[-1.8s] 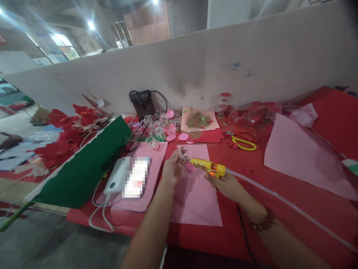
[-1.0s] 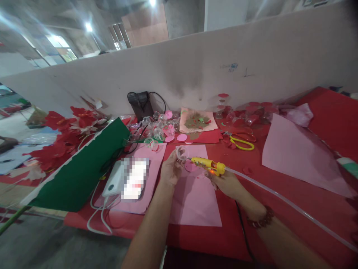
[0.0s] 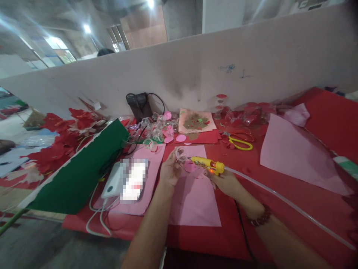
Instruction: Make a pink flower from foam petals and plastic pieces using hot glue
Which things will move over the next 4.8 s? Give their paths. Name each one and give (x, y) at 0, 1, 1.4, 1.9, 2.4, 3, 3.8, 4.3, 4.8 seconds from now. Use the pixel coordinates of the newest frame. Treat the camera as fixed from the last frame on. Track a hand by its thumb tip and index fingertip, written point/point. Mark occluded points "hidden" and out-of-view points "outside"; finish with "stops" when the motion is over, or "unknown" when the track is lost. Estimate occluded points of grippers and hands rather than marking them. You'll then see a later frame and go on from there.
yellow hot glue gun: (209, 164) (209, 165) (210, 164) (208, 168) (210, 165) (211, 163) (242, 163) (260, 165) (261, 168)
clear round plastic piece: (181, 154) (181, 154) (181, 155) (181, 154) (181, 155) (181, 156) (172, 153) stops
left hand: (178, 153)/(178, 148) (178, 154)/(179, 150) (178, 154)/(179, 149) (178, 153)/(178, 149) (177, 153)/(180, 149) (177, 151)/(183, 152) (165, 150)/(170, 150) stops
right hand: (204, 171)/(208, 181) (203, 173)/(209, 182) (204, 171)/(212, 182) (202, 175)/(205, 181) (204, 172)/(210, 182) (205, 169)/(216, 183) (234, 175)/(237, 174) (262, 167)/(271, 170) (191, 164)/(189, 160)

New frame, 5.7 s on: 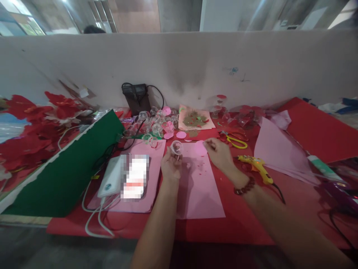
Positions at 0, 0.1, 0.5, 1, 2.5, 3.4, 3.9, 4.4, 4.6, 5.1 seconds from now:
clear round plastic piece: (177, 148) (176, 148) (175, 148) (184, 151) (192, 169) (191, 167) (196, 160) (198, 161) (199, 157) (200, 160)
pink foam disc: (200, 149) (190, 172) (198, 175) (191, 170) (191, 170) (191, 170) (198, 150) (198, 154) (196, 154) (199, 155)
left hand: (168, 146)/(173, 146) (168, 146)/(172, 145) (167, 146)/(171, 145) (187, 149)/(186, 144) (193, 171)/(194, 163) (192, 169)/(191, 161) (193, 150)/(193, 147) (199, 156)/(196, 150) (197, 155)/(194, 150) (201, 158)/(197, 151)
right hand: (202, 147)/(200, 149) (192, 164)/(192, 168) (202, 166)/(201, 169) (206, 163)/(199, 161) (204, 169)/(198, 167) (205, 167)/(199, 164) (201, 163)/(203, 146) (199, 163)/(201, 149) (201, 163)/(200, 151) (208, 158)/(205, 154)

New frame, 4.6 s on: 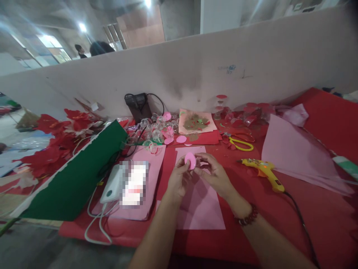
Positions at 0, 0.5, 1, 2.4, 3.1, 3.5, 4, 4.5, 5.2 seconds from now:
pink foam disc: (190, 161) (192, 162) (194, 163) (208, 155) (202, 161) (201, 162) (201, 162) (199, 162) (205, 157)
left hand: (191, 161)/(190, 156) (195, 164)/(191, 157) (197, 165)/(195, 159) (198, 168)/(194, 152) (201, 172)/(197, 153) (202, 172)/(197, 153) (201, 170)/(197, 152) (198, 167)/(197, 153) (184, 157)/(188, 153)
right hand: (195, 169)/(195, 156) (202, 165)/(199, 160) (203, 164)/(201, 163) (215, 155)/(215, 159) (209, 157)/(205, 157) (208, 158)/(204, 158) (207, 159)/(204, 158) (204, 161)/(202, 162) (212, 156)/(209, 159)

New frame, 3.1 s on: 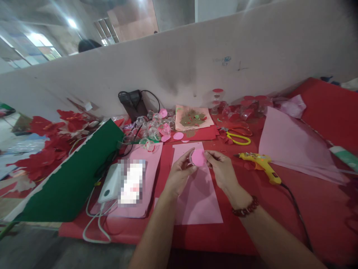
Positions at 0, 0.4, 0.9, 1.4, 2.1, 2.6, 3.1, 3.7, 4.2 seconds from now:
pink foam disc: (199, 157) (198, 158) (197, 158) (196, 159) (202, 154) (193, 168) stops
left hand: (198, 168)/(194, 150) (198, 169)/(193, 149) (197, 166)/(193, 149) (194, 164)/(193, 149) (180, 154)/(184, 150) (184, 157)/(185, 151) (195, 162)/(194, 158) (187, 156)/(191, 155) (189, 165)/(194, 163)
right hand: (205, 153)/(202, 153) (204, 153)/(201, 154) (203, 155)/(201, 154) (200, 157)/(198, 158) (209, 152)/(206, 155) (197, 157)/(198, 164) (202, 159)/(200, 154) (195, 166)/(193, 150) (198, 171)/(187, 155)

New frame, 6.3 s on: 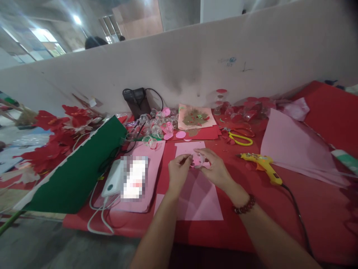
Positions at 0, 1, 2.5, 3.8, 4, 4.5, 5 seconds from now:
left hand: (192, 157)/(194, 156) (203, 162)/(202, 150) (201, 165)/(199, 154) (206, 169)/(198, 153) (201, 163)/(197, 156) (199, 163)/(193, 154) (199, 162)/(197, 153)
right hand: (200, 165)/(194, 150) (205, 154)/(200, 153) (207, 155)/(204, 152) (202, 155)/(200, 154) (203, 156)/(200, 159) (207, 153)/(202, 154) (204, 155)/(201, 158)

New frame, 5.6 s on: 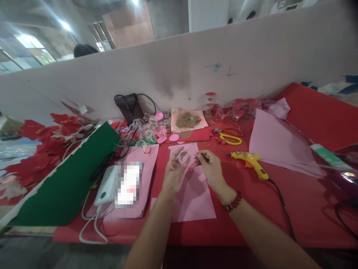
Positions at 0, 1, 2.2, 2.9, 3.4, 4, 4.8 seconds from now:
clear round plastic piece: (184, 158) (184, 159) (186, 164) (189, 167) (191, 172) (179, 160) (188, 164)
left hand: (188, 163)/(182, 149) (187, 164)/(183, 150) (190, 170)/(188, 157) (193, 179)/(192, 161) (188, 177)/(193, 164) (183, 168)/(179, 153) (188, 167)/(188, 156)
right hand: (198, 155)/(197, 155) (194, 153)/(194, 159) (196, 163)/(196, 169) (195, 168)/(196, 174) (198, 174)/(200, 181) (197, 155)/(198, 163) (194, 163)/(192, 169)

